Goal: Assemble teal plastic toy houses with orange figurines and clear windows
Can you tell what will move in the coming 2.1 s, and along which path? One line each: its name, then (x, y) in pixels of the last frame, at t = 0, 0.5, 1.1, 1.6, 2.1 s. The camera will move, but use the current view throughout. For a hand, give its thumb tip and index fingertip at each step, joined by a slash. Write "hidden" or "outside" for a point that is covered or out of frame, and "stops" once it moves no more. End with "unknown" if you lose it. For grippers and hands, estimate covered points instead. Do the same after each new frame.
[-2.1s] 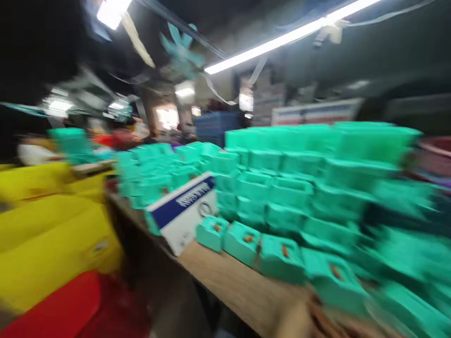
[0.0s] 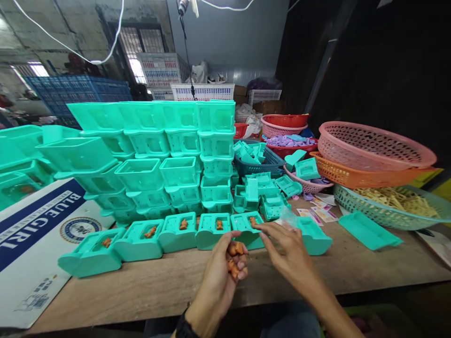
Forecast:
teal toy house: (310, 237) (310, 237) (300, 233) hidden hidden
handful of orange figurines: (235, 259) (277, 269) hidden hidden hidden
left hand: (237, 226)/(239, 234) (283, 233)/(282, 246) (252, 195)/(248, 189) (244, 203)/(239, 201) (234, 166)/(236, 159)
right hand: (262, 235)/(250, 230) (273, 251)/(263, 246) (311, 229)/(303, 221) (246, 165)/(246, 146) (230, 119)/(231, 104)

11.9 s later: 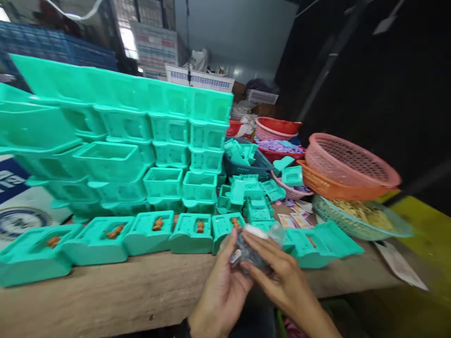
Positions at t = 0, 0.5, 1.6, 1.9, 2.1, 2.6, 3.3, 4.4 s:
teal toy house: (307, 246) (307, 246) (334, 237) (331, 235) (330, 234) (330, 233) (334, 233) (303, 241)
stack of clear plastic windows: (248, 252) (278, 269) hidden hidden hidden hidden hidden (260, 280)
clear plastic window: hidden (297, 257) (334, 237) (331, 236) (331, 236) (328, 237) hidden (309, 238)
left hand: (236, 233)/(242, 230) (298, 257)/(283, 253) (309, 272)/(316, 275) (308, 272)/(315, 275) (308, 271)/(315, 274) (307, 274)/(315, 273) (305, 279)/(314, 277) (274, 267)/(267, 256)
right hand: (247, 261)/(239, 236) (300, 250)/(292, 247) (327, 229)/(325, 233) (327, 229)/(327, 233) (326, 230)/(327, 233) (324, 231)/(324, 232) (325, 235)/(316, 233) (282, 254)/(278, 256)

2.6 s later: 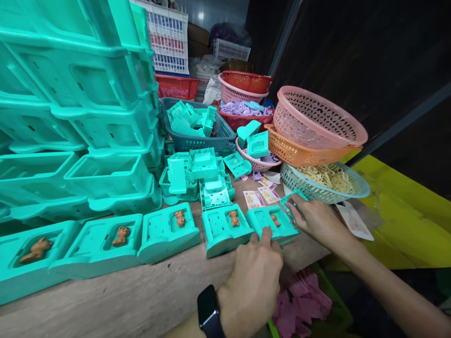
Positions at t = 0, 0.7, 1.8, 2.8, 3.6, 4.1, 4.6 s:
teal toy house: (294, 206) (297, 208) (252, 241) (264, 233) (264, 233) (263, 235) (260, 239)
stack of clear plastic windows: hidden hidden (191, 309) (218, 253) (219, 250) (220, 249) (222, 253)
clear plastic window: (291, 211) hidden (271, 221) stops
left hand: (265, 263)/(274, 257) (261, 272)/(272, 266) (200, 302)/(211, 262) (218, 263)/(226, 240) (217, 260)/(228, 249) (216, 262)/(227, 242) (217, 267)/(228, 246)
right hand: (288, 205)/(288, 205) (286, 214)/(280, 209) (223, 265)/(224, 261) (251, 199)/(250, 201) (250, 202)/(250, 203) (247, 204)/(248, 207) (241, 210)/(242, 208)

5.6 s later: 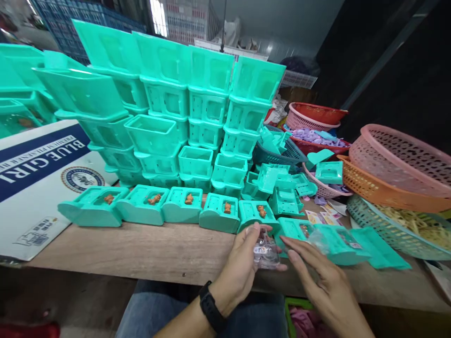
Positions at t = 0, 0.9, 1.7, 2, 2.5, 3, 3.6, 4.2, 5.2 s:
teal toy house: (298, 234) (298, 234) (295, 238) (295, 237) (294, 237) (295, 240) (295, 241) (295, 243) (294, 244)
stack of clear plastic windows: (265, 252) (258, 253) hidden hidden hidden hidden hidden hidden (238, 248)
clear plastic window: hidden (291, 228) (282, 216) (281, 217) (280, 216) (284, 216) (281, 217) (280, 214) (302, 233)
left hand: (264, 224)/(270, 230) (260, 221)/(265, 229) (261, 235)/(264, 241) (261, 235)/(263, 241) (261, 236)/(263, 243) (261, 235)/(263, 243) (261, 235)/(263, 242) (262, 236)/(263, 243) (239, 226)/(250, 233)
right hand: (290, 254)/(278, 238) (295, 226)/(291, 216) (278, 205)/(276, 207) (280, 207)/(277, 210) (278, 208)/(275, 210) (281, 208)/(279, 211) (279, 208)/(277, 209) (276, 208)/(273, 211) (261, 232)/(258, 220)

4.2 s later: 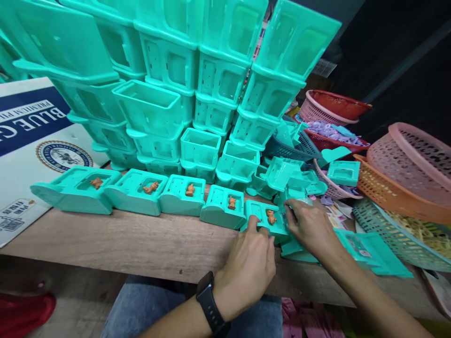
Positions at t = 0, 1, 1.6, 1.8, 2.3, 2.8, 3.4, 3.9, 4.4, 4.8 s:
teal toy house: (266, 221) (262, 221) (264, 231) stops
clear plastic window: (290, 214) (320, 242) (320, 242) (320, 242) hidden hidden hidden hidden hidden hidden
clear plastic window: hidden hidden hidden (249, 229) (248, 201) (252, 200) (250, 199) (249, 197) stops
left hand: (269, 238)/(269, 244) (249, 228)/(258, 235) (232, 228)/(249, 234) (235, 232)/(246, 233) (220, 220)/(231, 204) (214, 219)/(230, 210) (213, 219)/(230, 208) (212, 220)/(229, 210) stops
right hand: (286, 207)/(281, 209) (269, 234)/(265, 220) (237, 250)/(228, 221) (244, 236)/(240, 210) (244, 208)/(243, 194) (249, 206)/(244, 196) (245, 209)/(241, 196) (242, 209)/(239, 197) stops

